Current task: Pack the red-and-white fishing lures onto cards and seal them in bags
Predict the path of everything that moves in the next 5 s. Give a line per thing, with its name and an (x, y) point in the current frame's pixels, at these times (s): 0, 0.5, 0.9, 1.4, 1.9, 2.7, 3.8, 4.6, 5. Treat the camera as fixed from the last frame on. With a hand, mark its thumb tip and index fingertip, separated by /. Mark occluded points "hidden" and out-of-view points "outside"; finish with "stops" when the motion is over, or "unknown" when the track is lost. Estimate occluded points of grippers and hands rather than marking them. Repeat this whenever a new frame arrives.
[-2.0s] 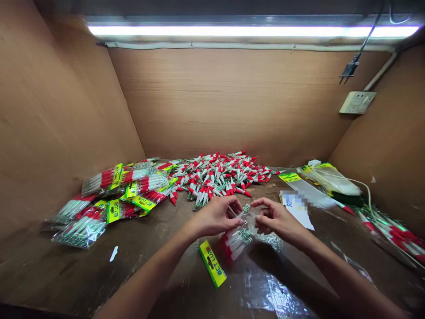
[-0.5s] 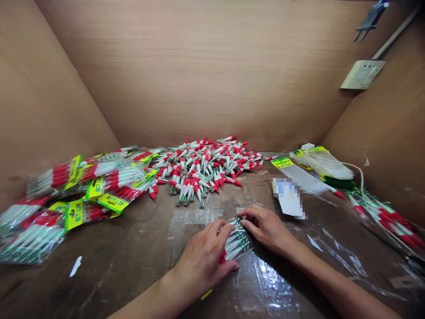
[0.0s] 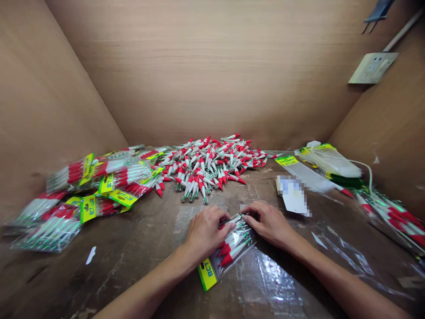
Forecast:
clear bag of lures with yellow header: (226, 251) (226, 251) (224, 251) (224, 249) (224, 248) (226, 248) (219, 253) (227, 239) (227, 240)
left hand: (233, 224)/(230, 222) (231, 220)/(232, 221) (229, 217)/(229, 221) (228, 215)/(229, 220) (231, 220)/(227, 219) (231, 217)/(230, 219) (223, 226)/(223, 220) (233, 256)/(229, 232) (233, 256)/(230, 233)
right hand: (246, 216)/(243, 215) (246, 216)/(244, 215) (246, 216)/(240, 215) (245, 216)/(242, 216) (246, 213)/(243, 214) (244, 213)/(243, 214) (242, 226)/(245, 235) (246, 216)/(244, 213) (243, 218)/(240, 215)

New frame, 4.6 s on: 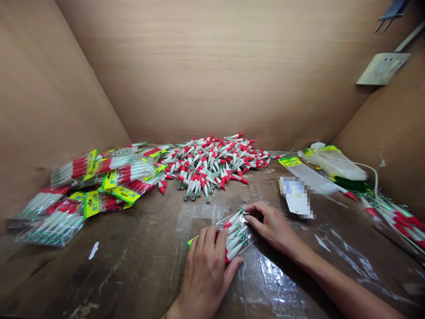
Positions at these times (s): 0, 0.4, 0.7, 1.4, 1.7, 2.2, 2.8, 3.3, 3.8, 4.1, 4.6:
clear bag of lures with yellow header: (230, 238) (230, 239) (230, 238) (229, 238) (229, 239) (230, 240) (227, 248) (230, 251) (227, 258) stops
left hand: (235, 255)/(232, 232) (235, 256)/(233, 232) (236, 257)/(234, 235) (234, 257)/(233, 231) (233, 256)/(229, 228) (236, 257)/(233, 228) (236, 256)/(229, 219) (244, 225)/(240, 221) (241, 229)/(240, 222) stops
right hand: (249, 215)/(247, 213) (246, 217)/(242, 214) (245, 216)/(240, 213) (242, 214)/(239, 214) (241, 215)/(238, 215) (241, 216)/(236, 215) (240, 223)/(233, 218) (247, 218)/(240, 212) (245, 219)/(242, 221) (243, 226)/(239, 221) (247, 220)/(243, 220)

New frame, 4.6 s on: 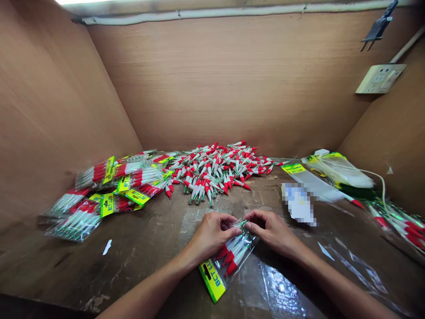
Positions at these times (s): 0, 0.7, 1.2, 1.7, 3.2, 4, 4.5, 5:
clear bag of lures with yellow header: (227, 260) (228, 266) (232, 241) (239, 235) (240, 259) (230, 287) (227, 268) (229, 259)
left hand: (241, 231)/(241, 226) (242, 234)/(239, 221) (235, 213)/(231, 199) (244, 223)/(241, 220) (242, 217)/(246, 225) (238, 228)/(247, 236) (234, 216)/(244, 218) (232, 208)/(239, 206)
right hand: (247, 224)/(244, 224) (244, 224)/(238, 232) (240, 230)/(233, 221) (243, 225)/(246, 225) (244, 217)/(251, 226) (241, 219)/(239, 227) (273, 190)/(270, 195) unknown

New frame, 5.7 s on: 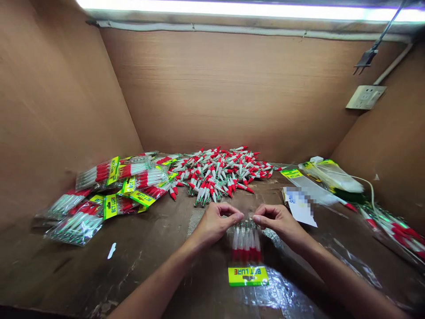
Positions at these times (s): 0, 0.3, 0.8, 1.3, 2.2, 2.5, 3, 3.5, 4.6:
clear bag of lures with yellow header: (246, 251) (244, 258) (244, 259) (243, 260) (239, 255) (244, 253) (136, 160) stops
folded white card with blue lettering: (299, 206) (299, 206) (299, 206) (299, 206) (299, 206) (299, 206) (297, 197) (246, 236) (240, 218)
left hand: (245, 215)/(244, 215) (243, 217)/(243, 220) (246, 238)/(244, 211) (247, 240)/(248, 233) (245, 236)/(240, 231) (248, 230)/(251, 239) (217, 196)/(216, 184) (243, 259)/(242, 221) (232, 237)/(233, 204)
right hand: (253, 216)/(255, 222) (254, 219)/(252, 221) (254, 225)/(255, 229) (261, 231)/(255, 236) (260, 239)/(256, 230) (263, 235)/(268, 250) (303, 210)/(298, 198) (239, 195)/(235, 190) (265, 199)/(260, 197)

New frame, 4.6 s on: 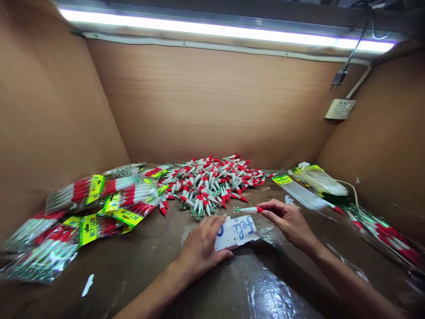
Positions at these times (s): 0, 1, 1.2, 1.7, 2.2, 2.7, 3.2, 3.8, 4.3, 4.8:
folded white card with blue lettering: (237, 232) (241, 248) (243, 252) (244, 256) (246, 259) (248, 263) (248, 261) (244, 260) stops
red-and-white fishing lure: (248, 210) (247, 249) (251, 265) stops
clear bag of lures with yellow header: (137, 212) (137, 212) (137, 212) (135, 215) (127, 228) stops
red-and-white fishing lure: hidden hidden hidden hidden hidden hidden hidden (199, 197) (194, 190) (195, 192)
left hand: (229, 255)/(228, 218) (235, 271)/(239, 227) (238, 278)/(239, 232) unknown
right hand: (261, 210)/(256, 208) (249, 237)/(244, 240) (238, 211)/(234, 215) (155, 218)/(164, 213) (175, 204)/(179, 201) (204, 196)/(218, 200) (196, 188)/(202, 196) (194, 195)/(200, 201) (197, 191)/(196, 190) (199, 195)/(197, 191)

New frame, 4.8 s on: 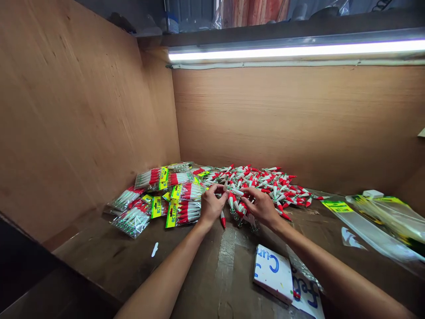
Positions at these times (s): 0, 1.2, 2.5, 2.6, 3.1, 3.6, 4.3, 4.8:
red-and-white fishing lure: (239, 194) (242, 201) (242, 206) (242, 205) (240, 204) (240, 205) (250, 191) (300, 210)
left hand: (228, 191)/(227, 190) (231, 201)/(233, 200) (233, 207)/(231, 203) (235, 206)/(231, 202) (238, 203)/(232, 203) (237, 201)/(232, 199) (234, 194)/(234, 198) (233, 197)/(232, 193)
right hand: (243, 198)/(240, 194) (246, 198)/(242, 197) (247, 202)/(241, 201) (247, 202)/(241, 200) (245, 202)/(241, 202) (243, 203)/(240, 204) (250, 190)/(248, 188) (300, 214)/(296, 208)

